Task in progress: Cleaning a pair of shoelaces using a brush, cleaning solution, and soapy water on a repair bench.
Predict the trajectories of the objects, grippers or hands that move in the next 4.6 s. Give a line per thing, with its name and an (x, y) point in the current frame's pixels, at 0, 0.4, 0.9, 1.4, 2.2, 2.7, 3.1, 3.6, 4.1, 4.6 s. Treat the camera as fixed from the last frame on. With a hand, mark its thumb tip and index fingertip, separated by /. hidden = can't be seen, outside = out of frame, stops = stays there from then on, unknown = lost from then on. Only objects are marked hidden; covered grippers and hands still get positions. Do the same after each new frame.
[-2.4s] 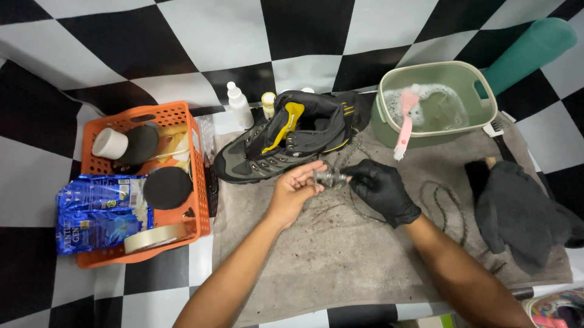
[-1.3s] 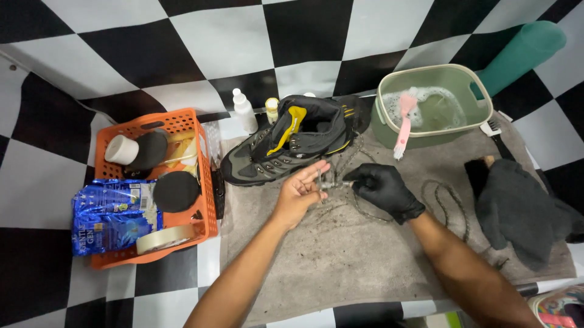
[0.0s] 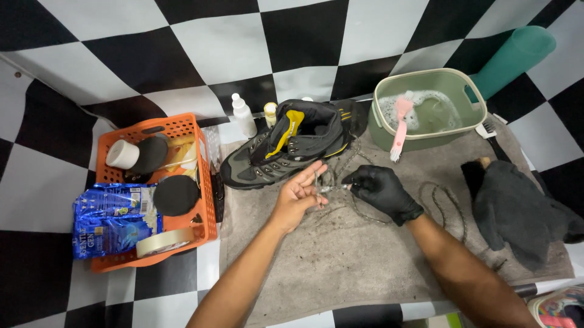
clear-handled toothbrush: (339, 187) (339, 186) (340, 181) (437, 136) (446, 129) (339, 179) (344, 179) (343, 178) (344, 178) (342, 188)
long grey-green shoelace: (320, 189) (320, 189) (319, 189) (335, 189) (332, 188) (322, 190) stops
left hand: (318, 200)/(318, 162) (320, 202)/(318, 163) (320, 205)/(319, 163) (316, 189)/(326, 175) (322, 195)/(322, 172) (323, 202)/(318, 164) (321, 201)/(317, 162) stops
right hand: (345, 187)/(344, 177) (345, 183)/(342, 176) (342, 187)/(341, 180) (428, 146)/(432, 137) (467, 136)/(456, 139) (355, 182)/(346, 174) (355, 182)/(350, 175) (358, 180)/(355, 175) (356, 180)/(355, 175) (354, 192)/(351, 184)

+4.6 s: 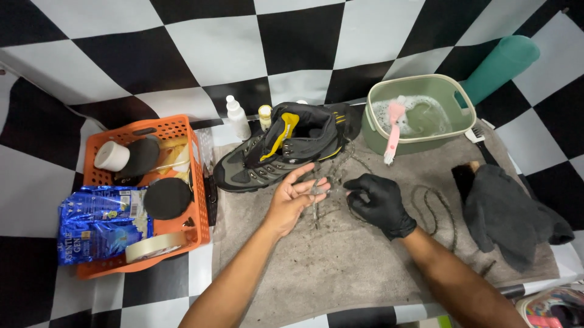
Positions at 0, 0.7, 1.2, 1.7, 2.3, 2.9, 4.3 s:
right hand: (348, 194)/(345, 186) (348, 193)/(345, 184) (351, 192)/(347, 181) (351, 192)/(346, 183) (353, 185)/(350, 175) (353, 190)/(349, 180) (356, 186)/(353, 176)

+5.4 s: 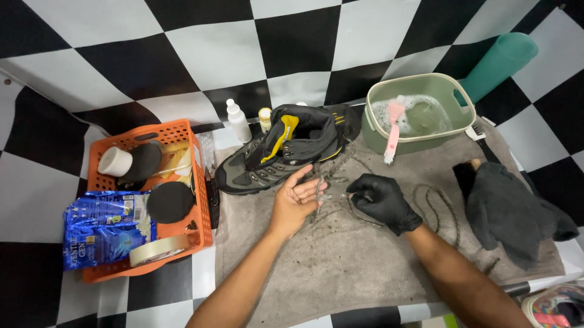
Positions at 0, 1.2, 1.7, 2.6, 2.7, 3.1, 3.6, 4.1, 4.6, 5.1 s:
clear-handled toothbrush: (339, 195) (443, 109) (444, 115) (328, 179) (333, 179) (332, 189) (335, 179) (332, 189) (337, 181) (338, 180)
long grey-green shoelace: (318, 190) (326, 191) (330, 194) (308, 190) (308, 190) (308, 191) (312, 185) stops
left hand: (323, 204)/(309, 165) (318, 200)/(323, 183) (324, 201)/(327, 194) (308, 185)/(314, 184) (307, 185)/(313, 182) (308, 186)/(313, 178) stops
right hand: (351, 196)/(349, 185) (447, 119)/(458, 108) (451, 114)/(449, 117) (345, 183)/(336, 175) (346, 185)/(343, 175) (344, 192)/(340, 182) (345, 186)/(342, 177) (341, 189)/(340, 178) (343, 187)/(341, 176) (346, 183)/(344, 174)

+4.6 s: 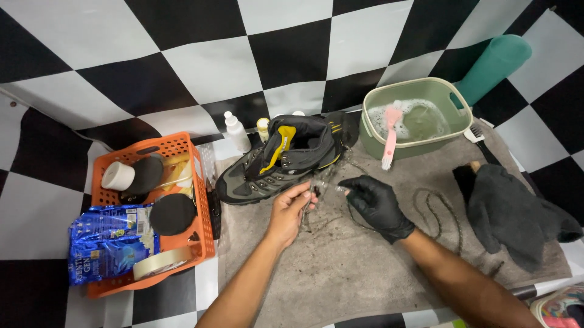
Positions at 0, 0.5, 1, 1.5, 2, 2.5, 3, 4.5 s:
clear-handled toothbrush: (336, 188) (337, 186) (335, 188) (333, 193) (335, 189) (335, 185) (336, 191) (437, 109)
long grey-green shoelace: (311, 192) (312, 192) (311, 191) (311, 191) (310, 191) (311, 189) (311, 190) (331, 197)
left hand: (309, 193)/(311, 182) (310, 194)/(313, 184) (310, 193)/(313, 184) (310, 194)/(310, 183) (308, 194)/(309, 181) (308, 193)/(310, 181) (308, 193)/(310, 180) (318, 201)/(320, 194)
right hand: (342, 193)/(340, 183) (345, 189)/(343, 181) (348, 191)/(345, 181) (344, 193)/(342, 184) (341, 194)/(340, 184) (345, 189)/(344, 180) (347, 190)/(346, 181) (440, 121)/(444, 104)

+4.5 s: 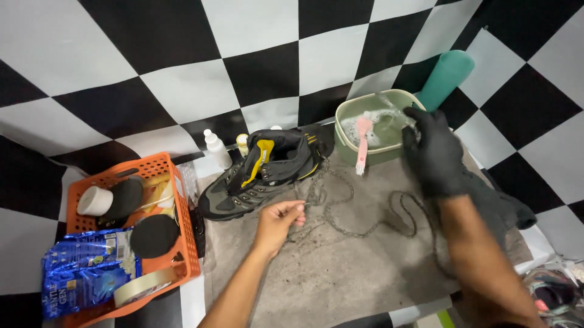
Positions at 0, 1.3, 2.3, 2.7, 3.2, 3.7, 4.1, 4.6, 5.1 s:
clear-handled toothbrush: (400, 113) (317, 206) (315, 211) (317, 214) (324, 210) (321, 214) (322, 215) (327, 211) (402, 132)
long grey-green shoelace: (313, 202) (297, 204) (295, 206) (297, 207) (300, 206) (301, 205) (301, 205) (303, 206) (308, 200)
right hand: (403, 124)/(405, 109) (334, 221)/(325, 202) (330, 221)/(320, 205) (333, 221)/(324, 205) (335, 219)/(328, 205) (333, 223)/(327, 209) (334, 222)/(327, 211) (338, 216)/(336, 207) (409, 138)/(416, 131)

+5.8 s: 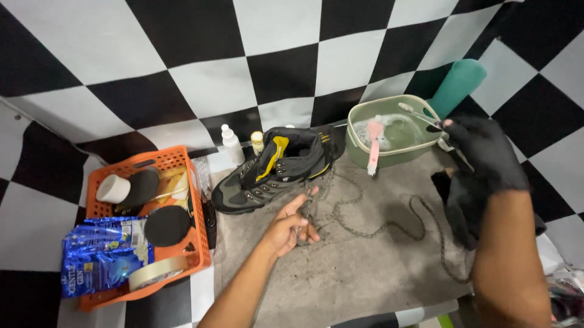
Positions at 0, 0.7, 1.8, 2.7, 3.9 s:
clear-handled toothbrush: (423, 118) (318, 194) (315, 203) (315, 203) (318, 194)
long grey-green shoelace: (308, 208) (299, 208) (297, 204) stops
left hand: (306, 222)/(309, 192) (294, 198)/(300, 198) (289, 194)/(301, 195) (290, 192)/(301, 192) (296, 194)/(301, 190)
right hand: (441, 123)/(439, 125) (334, 195)/(326, 190) (328, 204)/(326, 197) (328, 202)/(328, 198) (332, 196)/(333, 189)

